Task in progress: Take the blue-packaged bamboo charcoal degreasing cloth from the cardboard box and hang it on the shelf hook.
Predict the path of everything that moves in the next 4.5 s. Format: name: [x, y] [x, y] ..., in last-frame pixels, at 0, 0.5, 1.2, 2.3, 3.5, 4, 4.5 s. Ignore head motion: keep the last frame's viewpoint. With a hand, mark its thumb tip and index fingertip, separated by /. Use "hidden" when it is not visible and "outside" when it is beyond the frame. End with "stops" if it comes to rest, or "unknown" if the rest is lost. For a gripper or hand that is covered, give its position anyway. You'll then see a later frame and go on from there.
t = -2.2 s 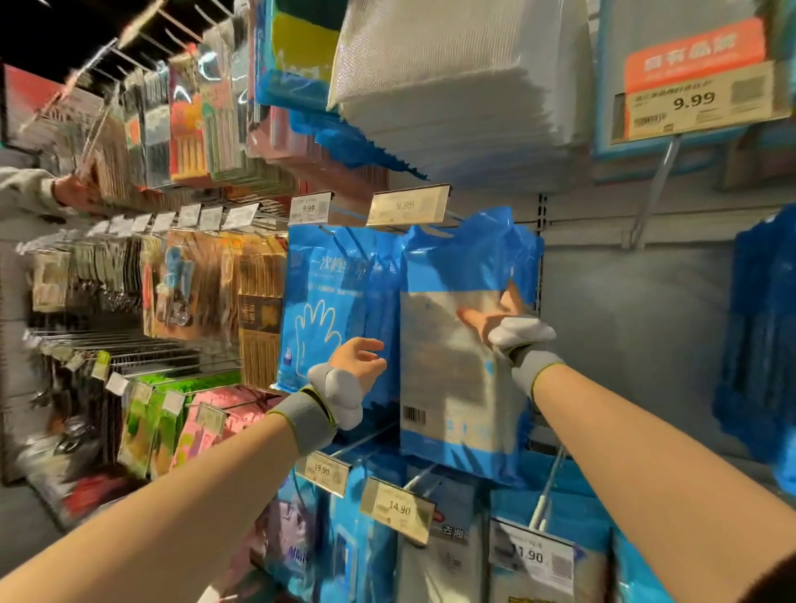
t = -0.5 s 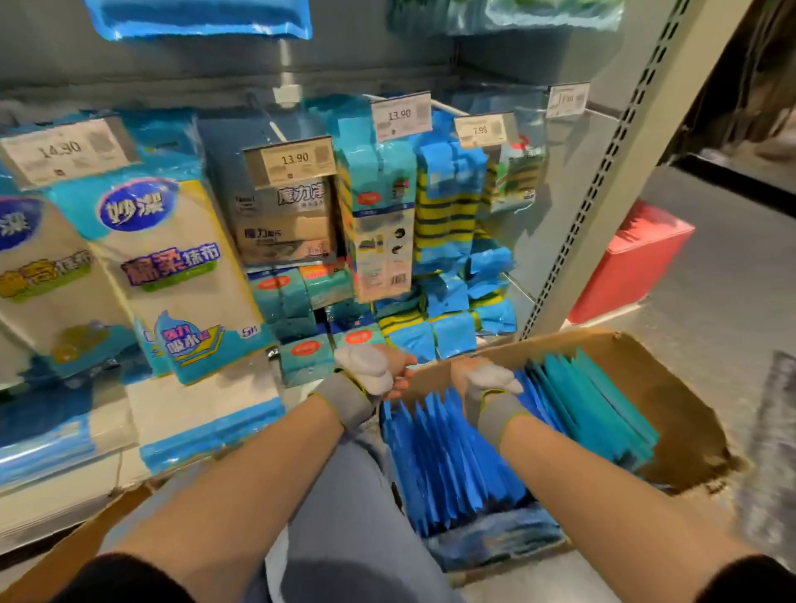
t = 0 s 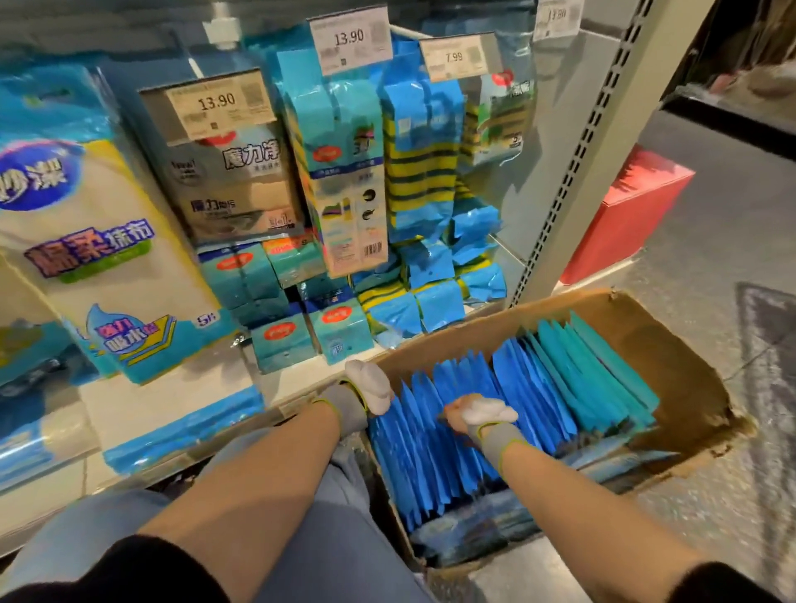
blue bamboo degreasing cloth pack: hidden [449, 421] [435, 428] [478, 376] hidden hidden hidden
blue bamboo degreasing cloth pack: hidden [390, 455] [397, 444] [392, 306] outside outside outside
right hand: [436, 404]/[454, 410] [443, 429]/[449, 423] [428, 416]/[436, 426] [471, 268]/[468, 267] unknown

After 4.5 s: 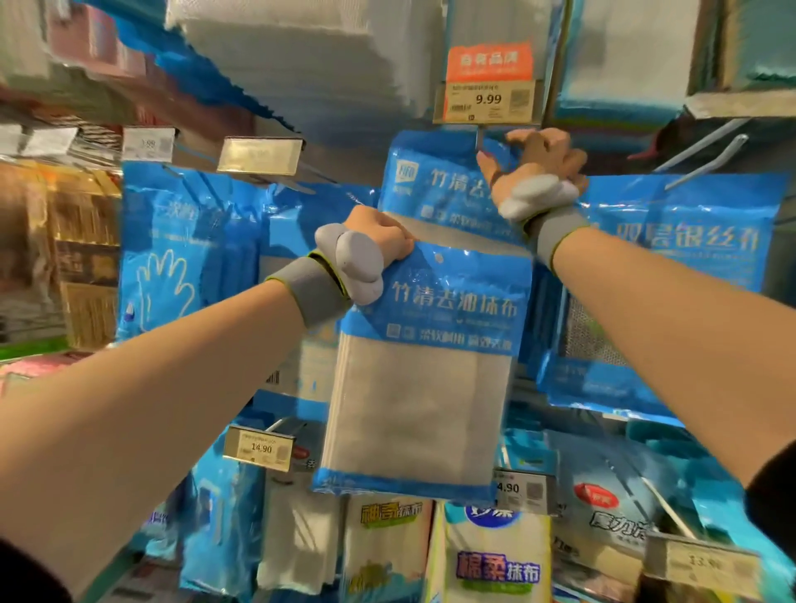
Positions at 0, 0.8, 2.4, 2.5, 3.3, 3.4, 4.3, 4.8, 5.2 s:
blue bamboo degreasing cloth pack: [448, 224] [480, 217] hidden hidden hidden hidden hidden hidden hidden
blue bamboo degreasing cloth pack: [423, 373] [426, 368] [454, 284] [455, 273] [476, 275] [477, 276] [460, 274] stops
left hand: [405, 240]/[414, 239] [415, 225]/[425, 226] [429, 209]/[417, 161] [429, 230]/[415, 167] [418, 278]/[426, 273] [418, 284]/[427, 280] outside outside unknown
right hand: [484, 152]/[513, 140] [497, 239]/[486, 224] [496, 145]/[529, 149] [507, 162]/[560, 142] unknown

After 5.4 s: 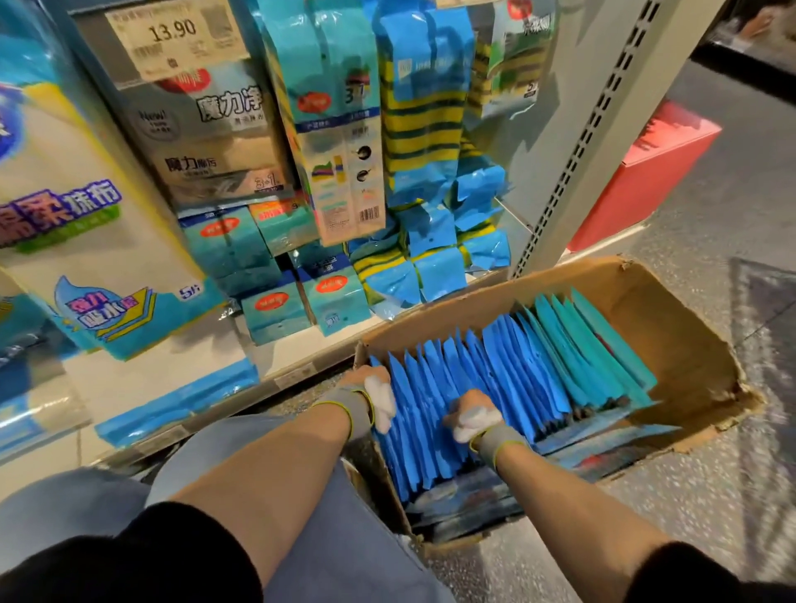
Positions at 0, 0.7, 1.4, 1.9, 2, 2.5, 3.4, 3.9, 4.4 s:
blue bamboo degreasing cloth pack: [448, 404] [459, 394] [450, 341] [466, 249] [430, 204] hidden hidden hidden hidden
blue bamboo degreasing cloth pack: [392, 435] [396, 425] [395, 379] [252, 263] [190, 240] outside hidden hidden hidden
left hand: [387, 412]/[388, 415] [386, 371]/[384, 365] [363, 262]/[361, 262] [240, 106]/[243, 121] [181, 58]/[194, 75] unknown
right hand: [449, 427]/[457, 431] [454, 385]/[470, 404] [445, 286]/[463, 300] [410, 98]/[398, 119] [350, 21]/[364, 55] unknown

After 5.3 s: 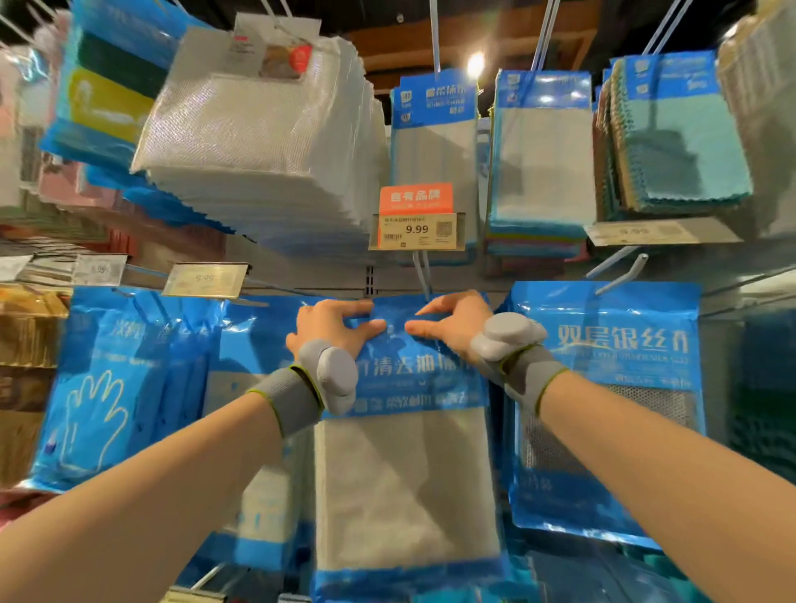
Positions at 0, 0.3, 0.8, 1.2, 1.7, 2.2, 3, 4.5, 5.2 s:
blue bamboo degreasing cloth pack: [404, 448] [404, 364] [410, 392] [407, 366] [433, 375] stops
left hand: [385, 317]/[371, 301] [374, 308]/[319, 280] [381, 322]/[341, 322] [376, 326]/[336, 332] [369, 393]/[352, 387] [449, 521]/[460, 521] unknown
right hand: [401, 324]/[412, 319] [419, 248]/[430, 237] [427, 261]/[438, 262] [420, 367]/[496, 312] [442, 365]/[478, 316] [518, 458]/[513, 437] unknown

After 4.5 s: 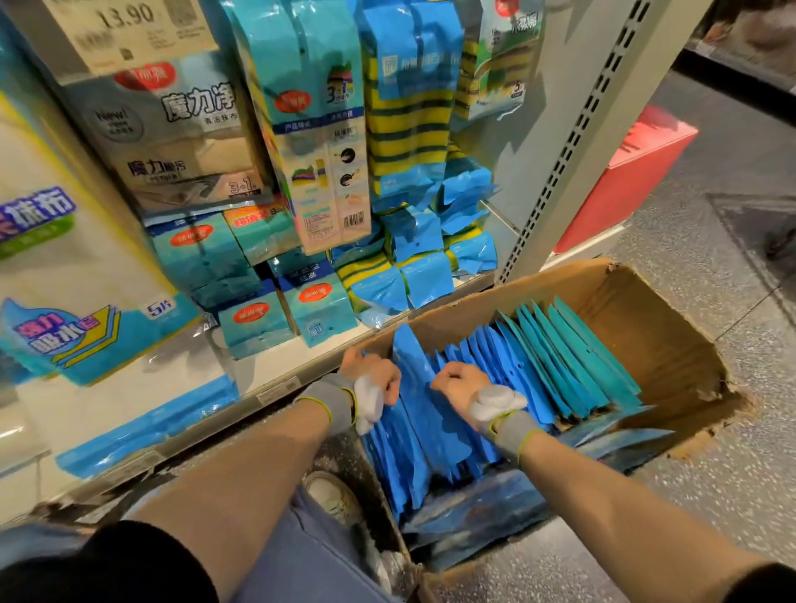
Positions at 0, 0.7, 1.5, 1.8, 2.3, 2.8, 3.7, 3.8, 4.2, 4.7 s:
blue bamboo degreasing cloth pack: [429, 404] [442, 241] hidden hidden hidden hidden hidden hidden hidden hidden
blue bamboo degreasing cloth pack: [396, 448] [343, 352] hidden hidden hidden hidden hidden hidden hidden hidden
left hand: [380, 394]/[387, 399] [294, 195]/[298, 195] unknown
right hand: [433, 383]/[438, 390] [385, 165]/[386, 166] unknown

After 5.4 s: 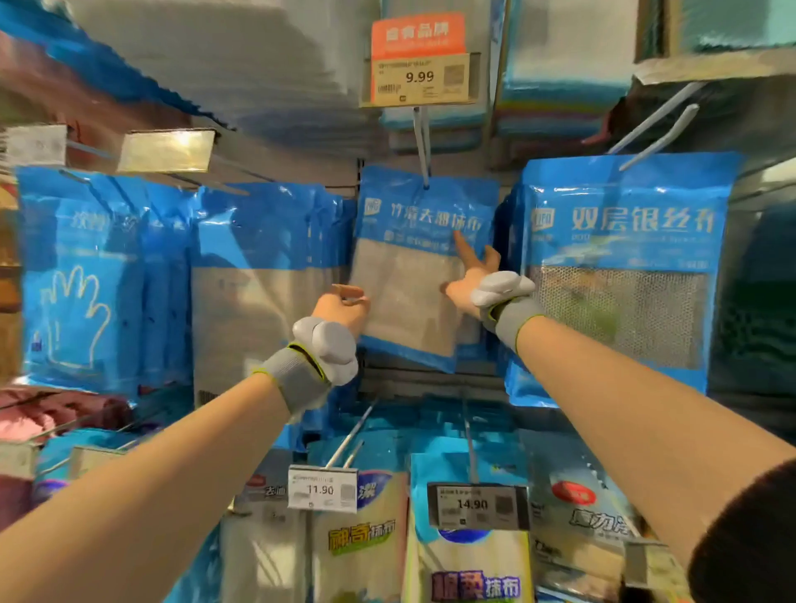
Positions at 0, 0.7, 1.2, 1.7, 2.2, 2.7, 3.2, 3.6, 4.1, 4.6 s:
blue bamboo degreasing cloth pack: [414, 267] [427, 286] [427, 286] [427, 286] [427, 286] [427, 286] [427, 286] [427, 286] [427, 286] hidden
blue bamboo degreasing cloth pack: hidden hidden hidden hidden outside outside outside outside [671, 596] [415, 217]
blue bamboo degreasing cloth pack: hidden hidden hidden hidden outside outside outside outside outside [384, 407]
left hand: [362, 300]/[361, 293] [577, 585]/outside outside outside outside outside outside outside [492, 444]/[491, 448] [378, 255]/[380, 261]
right hand: [444, 282]/[451, 238] [682, 565]/[680, 547] outside outside outside outside outside outside [593, 399]/[573, 382] [443, 165]/[444, 172]

